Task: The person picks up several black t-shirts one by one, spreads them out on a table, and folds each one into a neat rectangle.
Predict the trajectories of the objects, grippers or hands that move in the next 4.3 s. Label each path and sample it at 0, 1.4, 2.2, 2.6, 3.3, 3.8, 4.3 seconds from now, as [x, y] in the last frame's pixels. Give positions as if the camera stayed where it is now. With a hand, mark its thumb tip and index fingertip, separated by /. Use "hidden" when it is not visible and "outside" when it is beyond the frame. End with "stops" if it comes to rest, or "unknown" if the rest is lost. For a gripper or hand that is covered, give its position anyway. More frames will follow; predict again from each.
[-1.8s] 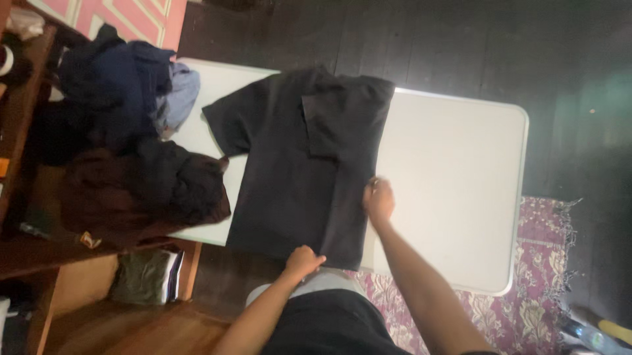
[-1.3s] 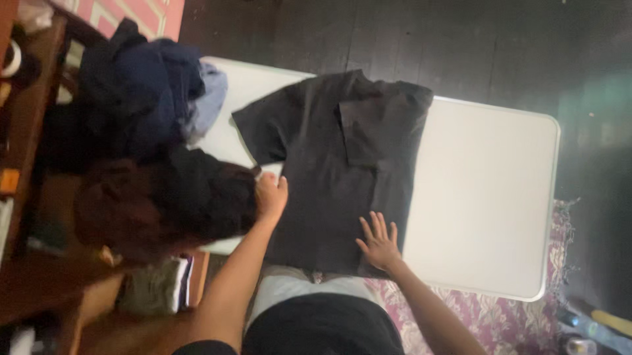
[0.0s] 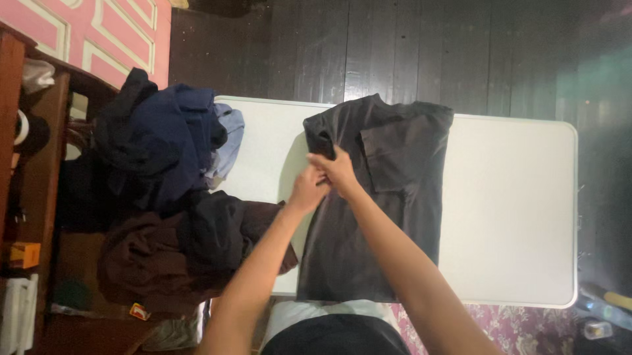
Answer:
black t-shirt: [375, 197] [397, 191] [402, 194] [405, 191] [405, 192] stops
left hand: [331, 178]/[325, 159] [382, 295]/[384, 285] [382, 298]/[382, 290] [375, 292]/[376, 284] [355, 298]/[355, 288] [356, 299]/[356, 286] [387, 304]/[383, 288]
right hand: [313, 161]/[320, 150] [425, 161]/[428, 154] [431, 168]/[433, 158] [429, 168]/[436, 158] [426, 178]/[442, 160] [433, 154]/[435, 153] [414, 130]/[410, 127]

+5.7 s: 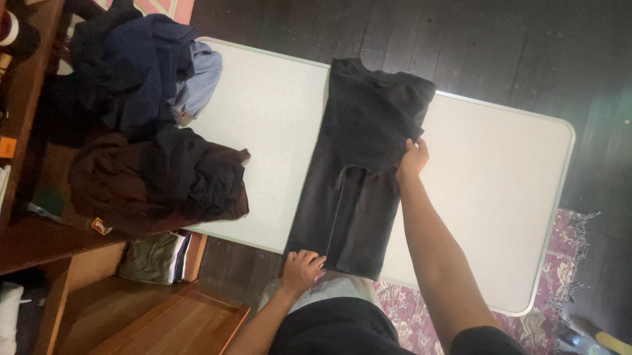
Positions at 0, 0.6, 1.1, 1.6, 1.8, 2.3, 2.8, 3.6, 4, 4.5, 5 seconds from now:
black t-shirt: [359, 170] [358, 170] [361, 172] [355, 172] [352, 173] [349, 179] [348, 181] [352, 174] [352, 163] stops
left hand: [323, 272]/[324, 259] [321, 271]/[323, 260] [321, 275]/[322, 260] [316, 270]/[317, 255] [314, 269]/[317, 257] [311, 273]/[308, 261] [296, 246]/[294, 240] [291, 227]/[285, 219] [296, 225]/[287, 216] [292, 207]/[286, 202] [299, 216]/[304, 209]
right hand: [409, 140]/[414, 135] [403, 144]/[415, 134] [334, 241]/[348, 226] [328, 266]/[333, 241] [326, 271]/[329, 245] [327, 269]/[334, 256] [358, 264]/[361, 255] [375, 259]/[388, 247] [368, 240]/[385, 231] [379, 236]/[387, 233] [377, 238]/[374, 227]

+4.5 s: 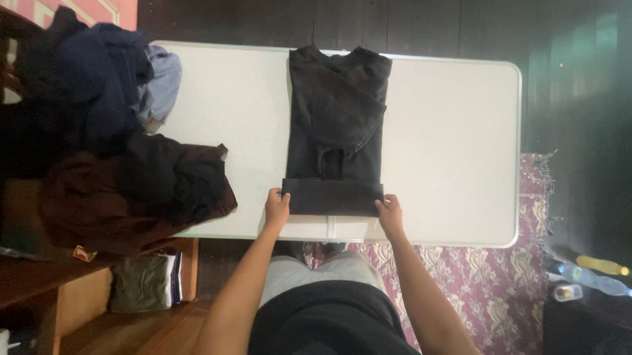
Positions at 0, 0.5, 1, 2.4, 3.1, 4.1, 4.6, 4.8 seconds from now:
black t-shirt: [336, 134] [339, 136] [337, 135] [336, 140] [336, 142] [338, 134] [333, 186] [333, 187]
left hand: [288, 192]/[280, 188] [296, 199]/[300, 193] [295, 186]/[293, 190] [288, 206]/[282, 205] [295, 186]/[287, 184] [301, 85]/[300, 81] [281, 220]/[279, 212] [290, 206]/[280, 204]
right hand: [377, 200]/[384, 196] [376, 201]/[371, 193] [374, 193]/[370, 188] [374, 215]/[375, 212] [371, 196]/[379, 193] [390, 95]/[389, 86] [376, 228]/[381, 213] [371, 209]/[380, 206]

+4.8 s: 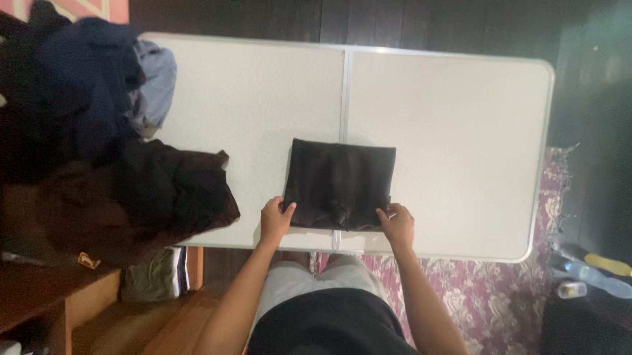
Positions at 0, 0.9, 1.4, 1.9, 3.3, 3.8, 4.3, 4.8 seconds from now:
black t-shirt: [340, 185] [341, 190] [343, 189] [363, 171] [335, 197] stops
left hand: [294, 204]/[283, 201] [296, 215]/[284, 206] [302, 213]/[298, 204] [307, 166]/[311, 146] [293, 170]/[279, 162] [287, 167]/[292, 169] [288, 173]/[278, 161] [287, 169]/[284, 163]
right hand: [379, 210]/[389, 207] [383, 216]/[396, 209] [378, 214]/[378, 209] [382, 221]/[386, 211] [378, 182]/[396, 165] [378, 169]/[375, 160] [380, 171]/[387, 165] [382, 167]/[383, 157]

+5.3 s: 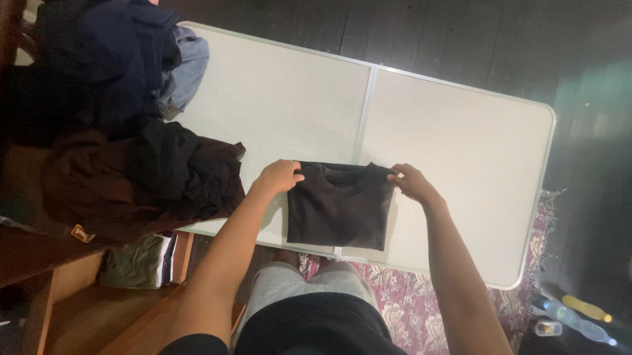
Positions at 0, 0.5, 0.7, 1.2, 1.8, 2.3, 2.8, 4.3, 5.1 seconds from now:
black t-shirt: [339, 205] [342, 202] [343, 203] [339, 202] [337, 199] [344, 197] [389, 192] [528, 102] [537, 104]
left hand: [303, 176]/[299, 169] [303, 174]/[301, 174] [302, 180]/[304, 183] [304, 178]/[293, 171] [301, 167]/[286, 157] [303, 177]/[292, 177] [350, 178]/[338, 169] [490, 86]/[477, 83] [462, 141]/[452, 139]
right hand: [388, 175]/[392, 169] [386, 187]/[388, 184] [395, 193]/[388, 181] [385, 184]/[396, 177] [376, 185]/[395, 173] [373, 201]/[376, 197] [409, 201]/[422, 189] [544, 134]/[558, 134] [529, 162]/[552, 164]

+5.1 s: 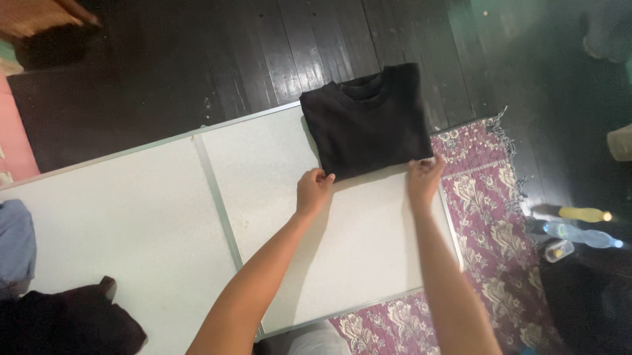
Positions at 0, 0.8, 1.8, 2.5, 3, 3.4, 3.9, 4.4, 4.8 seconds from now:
black t-shirt with orange tag: [74, 325] [74, 325] [107, 302] [40, 349] [54, 316] [115, 309] [148, 302] [139, 316] [129, 325]
left hand: [333, 176]/[324, 177] [228, 319]/[227, 294] outside outside outside outside outside outside outside
right hand: [412, 162]/[435, 152] [289, 283]/[290, 256] [208, 338]/[193, 305] outside/[127, 325] [118, 341]/[101, 320] outside/[94, 340] [144, 341]/[118, 322] [155, 354]/[137, 342] outside

